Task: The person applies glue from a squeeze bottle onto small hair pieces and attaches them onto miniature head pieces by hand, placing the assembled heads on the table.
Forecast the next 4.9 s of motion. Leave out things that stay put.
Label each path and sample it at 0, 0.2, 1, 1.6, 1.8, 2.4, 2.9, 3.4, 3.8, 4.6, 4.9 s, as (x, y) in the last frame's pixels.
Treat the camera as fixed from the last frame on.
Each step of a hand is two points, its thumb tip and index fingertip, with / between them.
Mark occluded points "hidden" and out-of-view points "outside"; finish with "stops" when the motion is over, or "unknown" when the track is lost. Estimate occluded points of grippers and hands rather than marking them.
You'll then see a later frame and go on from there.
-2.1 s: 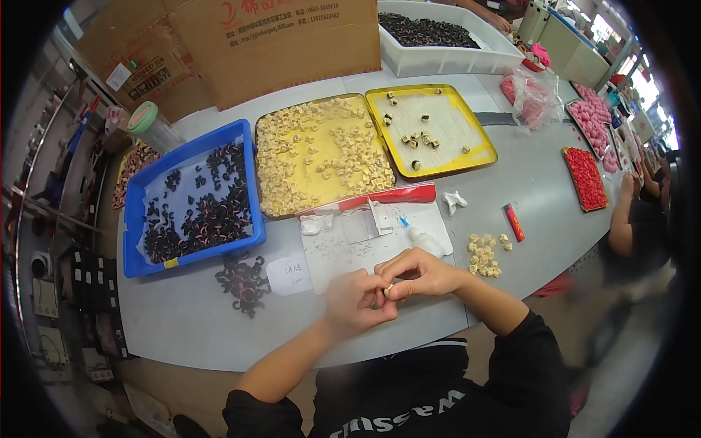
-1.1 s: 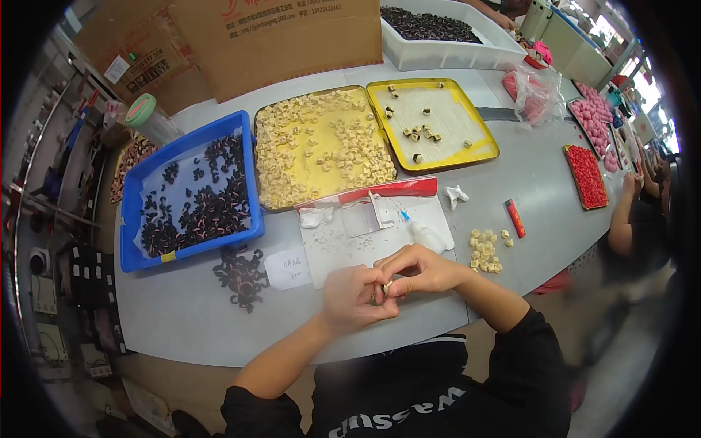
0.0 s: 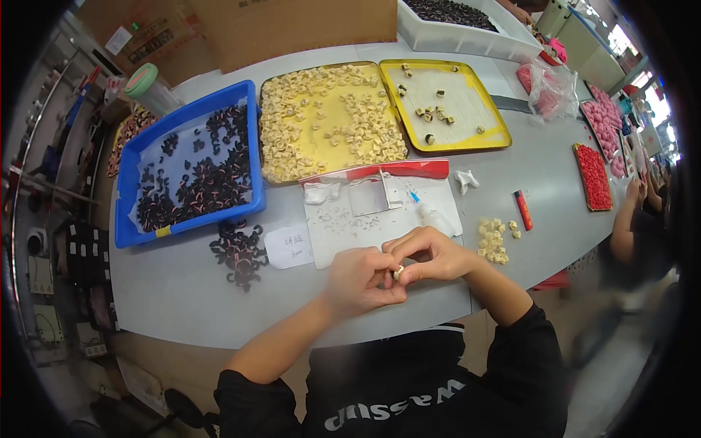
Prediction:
left hand: (406, 285)/(396, 276) (411, 289)/(401, 269) (416, 290)/(405, 269) (407, 286)/(400, 277) (407, 286)/(398, 277) (407, 281)/(405, 269) (407, 283)/(395, 277) (404, 275)/(401, 262) stops

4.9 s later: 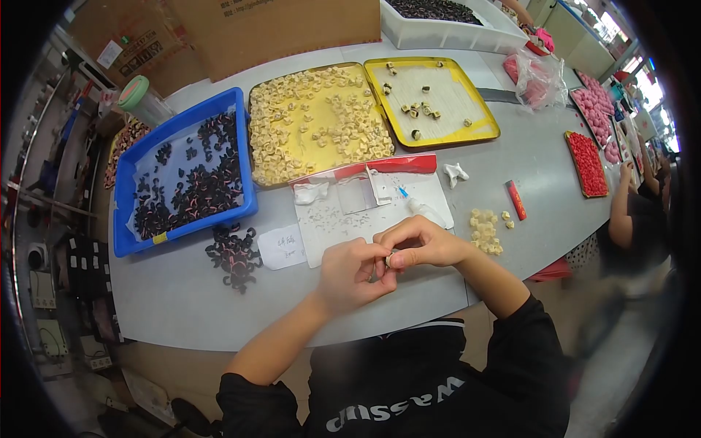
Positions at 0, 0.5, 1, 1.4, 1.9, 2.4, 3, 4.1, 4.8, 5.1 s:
glue squeeze bottle with blue tip: (424, 211) (424, 211) (424, 211) (424, 211) (424, 211) (424, 211) (424, 211) (422, 217) (466, 211) (440, 219)
miniature cream head with black hair: (390, 260) (390, 260) (390, 260) (391, 264) (397, 272) (397, 271) (396, 256) (368, 282) stops
left hand: (396, 266)/(390, 251) (392, 266)/(388, 249) (396, 267)/(390, 253) (394, 271)/(388, 252) (400, 279)/(399, 266) (395, 280)/(393, 273) (391, 269)/(395, 253) (228, 234)/(228, 231) (229, 290)/(224, 281) (229, 293)/(221, 283)
right hand: (391, 267)/(384, 272) (391, 268)/(385, 271) (391, 266)/(384, 271) (393, 273)/(382, 272) (401, 288)/(389, 280) (401, 291)/(388, 276) (511, 152)/(492, 164) (423, 239)/(433, 210) (465, 235)/(479, 203) (436, 236)/(456, 204)

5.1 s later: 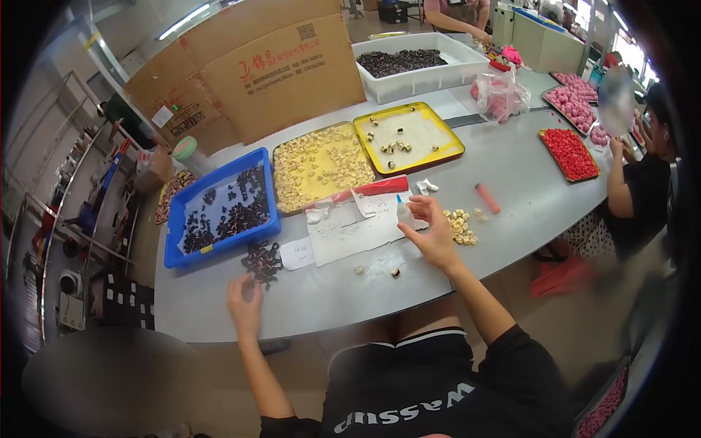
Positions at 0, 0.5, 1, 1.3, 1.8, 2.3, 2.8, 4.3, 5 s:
right hand: (403, 226)/(414, 201) (416, 220)/(428, 201) (483, 394)/(452, 432) (453, 367)/(439, 404) (502, 346)/(495, 367) (514, 358)/(515, 371) (527, 352)/(533, 363) (495, 334)/(515, 303) (482, 361)/(523, 309)

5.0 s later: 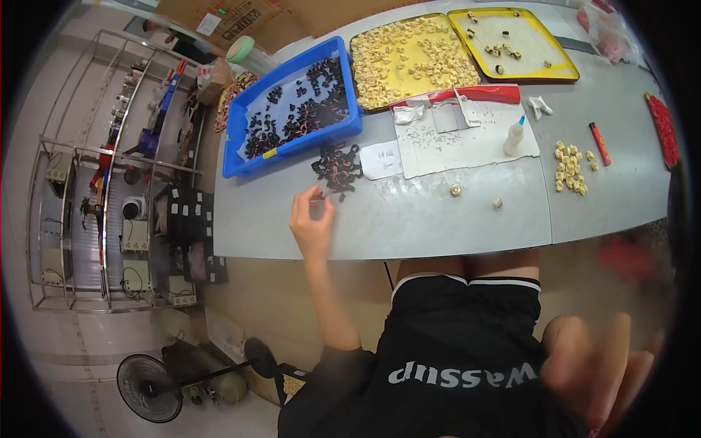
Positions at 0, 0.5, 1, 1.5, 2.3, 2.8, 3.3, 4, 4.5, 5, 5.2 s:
glue squeeze bottle with blue tip: (514, 138) (514, 138) (514, 138) (514, 138) (514, 138) (514, 138) (517, 139) (499, 89) (502, 88) (489, 104) (487, 109)
small curved black hair piece: (325, 194) (325, 194) (325, 193) (325, 193) (325, 194) (320, 198) (425, 171) (457, 142) (454, 148) stops

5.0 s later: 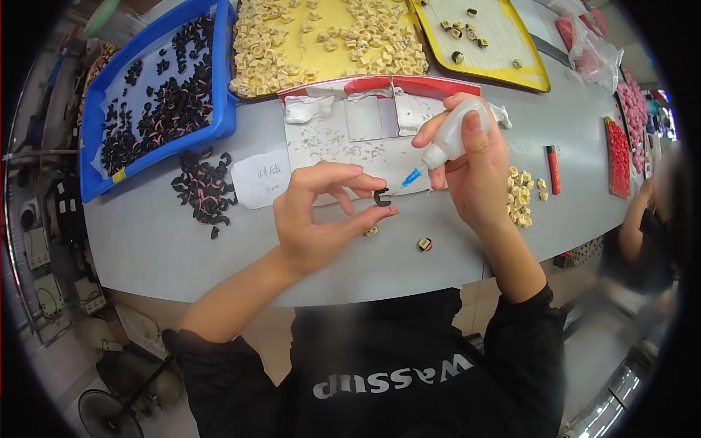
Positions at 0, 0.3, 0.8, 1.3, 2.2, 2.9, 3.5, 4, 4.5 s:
glue squeeze bottle with blue tip: (456, 131) (450, 138) (451, 140) (452, 139) (455, 136) (547, 127) (466, 142) stops
small curved black hair piece: (381, 197) (382, 200) (381, 199) (381, 200) hidden (370, 188) (376, 196) (382, 203) (386, 207)
right hand: (478, 110)/(446, 105) (465, 116)/(440, 109) (462, 120)/(441, 113) unknown

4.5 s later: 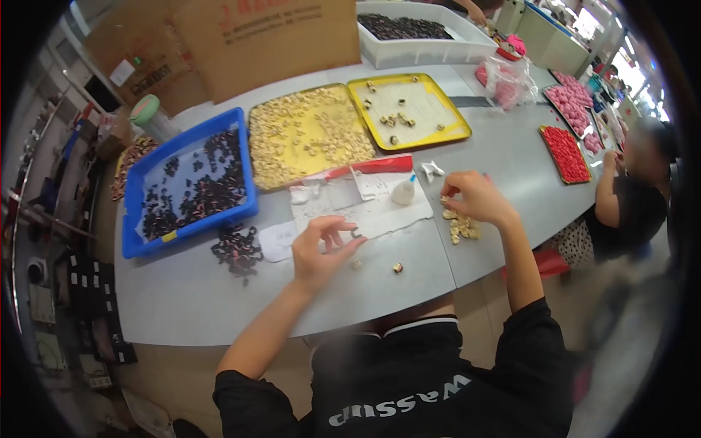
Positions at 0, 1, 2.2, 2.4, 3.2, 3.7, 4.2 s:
small curved black hair piece: (356, 233) (340, 222) (338, 231) (338, 231) (337, 233) (344, 231) (351, 246)
miniature cream head piece: (445, 200) (353, 211) (348, 227) (349, 228) (347, 230) (349, 230) (355, 246)
left hand: (360, 239)/(338, 219) (344, 230)/(315, 215) (351, 235)/(326, 219) (351, 236)/(326, 221) (351, 237)/(328, 223) (351, 238)/(330, 226) (355, 250)/(349, 238)
right hand: (452, 201)/(451, 195) (358, 219)/(349, 207) (355, 222)/(352, 209) (355, 223)/(350, 208) (355, 227)/(340, 212) (353, 230)/(338, 238) (361, 252)/(349, 258)

